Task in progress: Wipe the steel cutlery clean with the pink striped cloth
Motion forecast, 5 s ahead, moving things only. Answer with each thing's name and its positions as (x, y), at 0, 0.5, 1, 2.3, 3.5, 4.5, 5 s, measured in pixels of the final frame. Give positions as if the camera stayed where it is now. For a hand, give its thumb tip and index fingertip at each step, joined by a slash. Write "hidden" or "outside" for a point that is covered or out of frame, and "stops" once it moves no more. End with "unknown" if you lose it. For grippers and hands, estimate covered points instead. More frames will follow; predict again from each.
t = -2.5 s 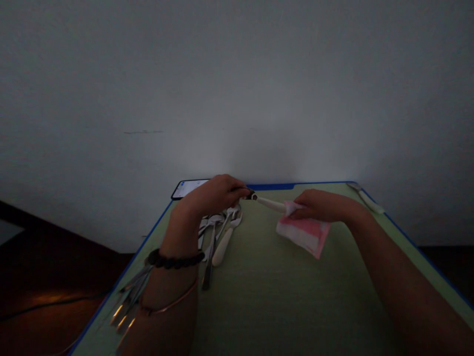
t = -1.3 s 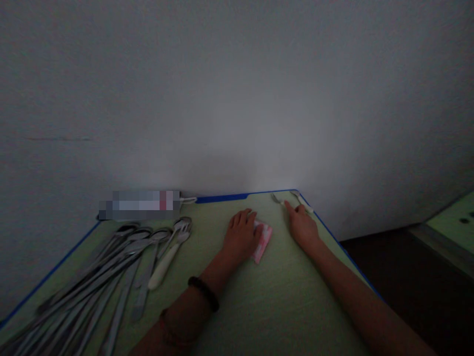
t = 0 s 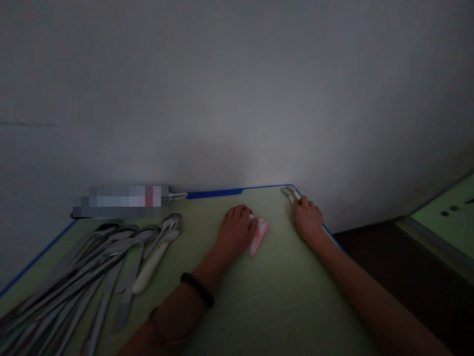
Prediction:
pink and white striped cloth: (256, 234) (256, 234) (248, 233) (244, 208) hidden (231, 222) (225, 230)
white-handled steel fork: (155, 258) (155, 258) (155, 258) (193, 251) (205, 228) (209, 221) (209, 240)
left hand: (255, 220)/(253, 217) (255, 220)/(254, 217) (236, 216)/(240, 202) (207, 240)/(207, 248) (223, 247)/(223, 264) (217, 237)/(220, 247) (221, 251)/(229, 249)
right hand: (300, 209)/(296, 205) (299, 206)/(295, 203) (257, 221)/(252, 206) (256, 204)/(253, 204) unknown

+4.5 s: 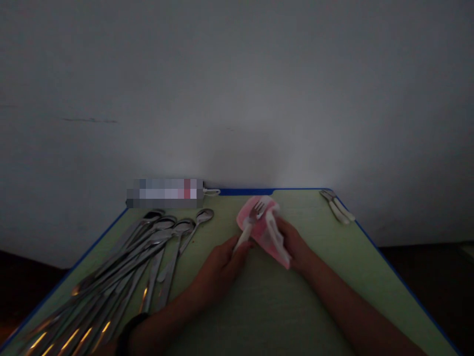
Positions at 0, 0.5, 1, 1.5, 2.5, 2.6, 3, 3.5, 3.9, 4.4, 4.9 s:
pink and white striped cloth: (264, 226) (257, 234) (260, 228) (258, 230) (258, 227) (263, 221) (263, 224) (266, 220) (259, 227) (269, 216) (267, 218)
white-handled steel fork: (247, 229) (247, 251) (247, 248) (247, 248) (258, 258) (259, 253) (258, 251) (258, 251) (255, 256) (260, 248) (253, 238)
left hand: (251, 243)/(253, 253) (254, 259)/(261, 257) (254, 252)/(257, 265) (252, 249)/(249, 267) (257, 277)/(251, 286) (257, 275)/(251, 285) (258, 265)/(255, 276) (255, 270)/(253, 280) (257, 267)/(255, 280) (256, 268)/(254, 280) (248, 243)/(243, 264)
right hand: (272, 214)/(262, 220) (264, 221)/(256, 222) (267, 217)/(259, 215) (264, 222)/(257, 219) (268, 219)/(258, 222) (269, 217)/(261, 222) (272, 220)/(258, 225) (272, 215)/(269, 224) (266, 220)/(257, 224) (277, 210)/(271, 219) (273, 214)/(267, 213)

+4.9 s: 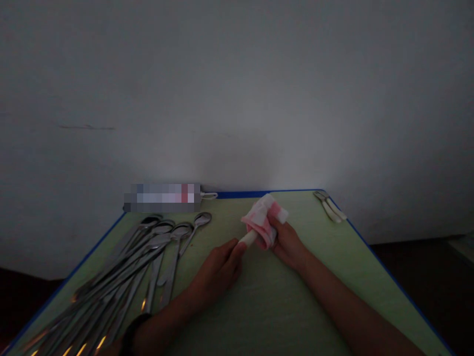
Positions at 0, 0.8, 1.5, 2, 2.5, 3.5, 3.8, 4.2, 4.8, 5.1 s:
pink and white striped cloth: (264, 220) (255, 229) (265, 233) (252, 260) (251, 264) (280, 271) (273, 276) (270, 278) (291, 252) (287, 258)
white-handled steel fork: (251, 237) (253, 231) (262, 228) (248, 249) (249, 248) (260, 255) (261, 255) (261, 256) (266, 246) (265, 254)
left hand: (246, 244)/(241, 264) (252, 261)/(248, 252) (239, 243)/(239, 244) (225, 233)/(236, 237) (230, 242)/(235, 255) (239, 244)/(240, 263) (247, 254)/(248, 267) (247, 252)/(248, 270) (248, 257)/(251, 241) (247, 253)/(249, 259)
right hand: (269, 215)/(264, 214) (262, 224)/(255, 219) (264, 223)/(262, 225) (250, 250)/(247, 257) (250, 255)/(249, 261) (275, 270)/(271, 270) (267, 276)/(267, 274) (258, 269)/(265, 275) (283, 241)/(277, 243) (282, 253)/(275, 252)

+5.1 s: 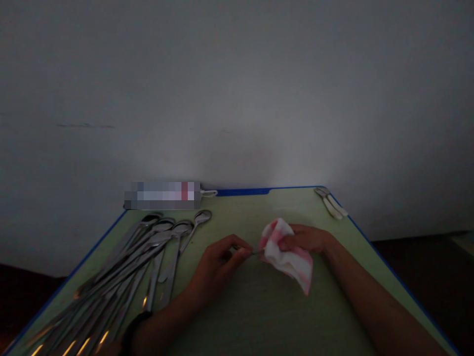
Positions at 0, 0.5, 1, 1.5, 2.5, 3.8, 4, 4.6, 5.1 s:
pink and white striped cloth: (287, 254) (275, 269) (280, 258) (276, 277) (276, 267) (282, 277) (286, 277) (287, 279) (289, 270)
white-handled steel fork: (264, 250) (264, 253) (266, 247) (271, 257) (272, 253) (268, 258) (268, 259) (271, 260) (272, 251)
left hand: (246, 250)/(249, 255) (251, 250)/(240, 272) (246, 239)/(243, 257) (253, 251)/(247, 267) (253, 251)/(250, 264) (249, 249)/(244, 263) (250, 254)/(245, 267) (253, 256)/(247, 270) (254, 261)/(254, 247)
right hand: (282, 249)/(275, 248) (265, 262)/(273, 269) (280, 260)/(269, 257) (273, 279)/(267, 275) (277, 270)/(270, 267) (270, 260)/(274, 269) (271, 263)/(274, 269) (278, 273)/(271, 271) (277, 260)/(275, 263)

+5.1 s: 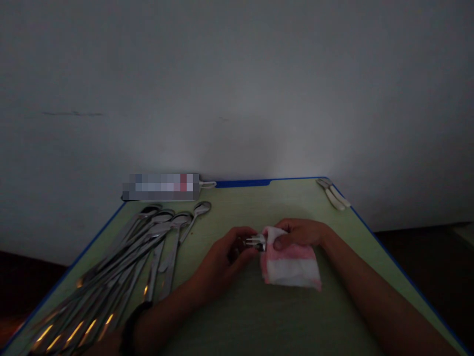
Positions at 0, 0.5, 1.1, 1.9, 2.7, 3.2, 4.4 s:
pink and white striped cloth: (289, 260) (289, 261) (290, 267) (286, 266) (289, 265) (281, 261) (291, 272)
white-handled steel fork: (272, 242) (272, 245) (272, 252) (269, 249) (269, 250) (268, 248) (268, 257)
left hand: (254, 252)/(254, 238) (254, 250)/(249, 251) (258, 257)/(251, 268) (252, 250)/(244, 274) (249, 252)/(241, 273) (252, 249)/(245, 271) (252, 251)/(246, 270)
right hand: (277, 251)/(275, 254) (274, 247)/(272, 253) (273, 260)/(271, 261) (270, 256)/(271, 260) (273, 259)/(270, 257) (265, 241)/(276, 255) (271, 266)/(278, 264)

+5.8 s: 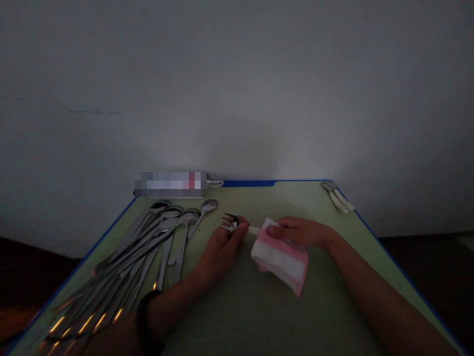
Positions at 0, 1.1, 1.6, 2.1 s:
pink and white striped cloth: (280, 256) (283, 206) (277, 211) (270, 217)
left hand: (247, 224)/(247, 235) (252, 232)/(258, 240) (252, 239)/(258, 240) (261, 243)/(263, 254)
right hand: (268, 233)/(274, 249) (289, 197)/(278, 194) unknown

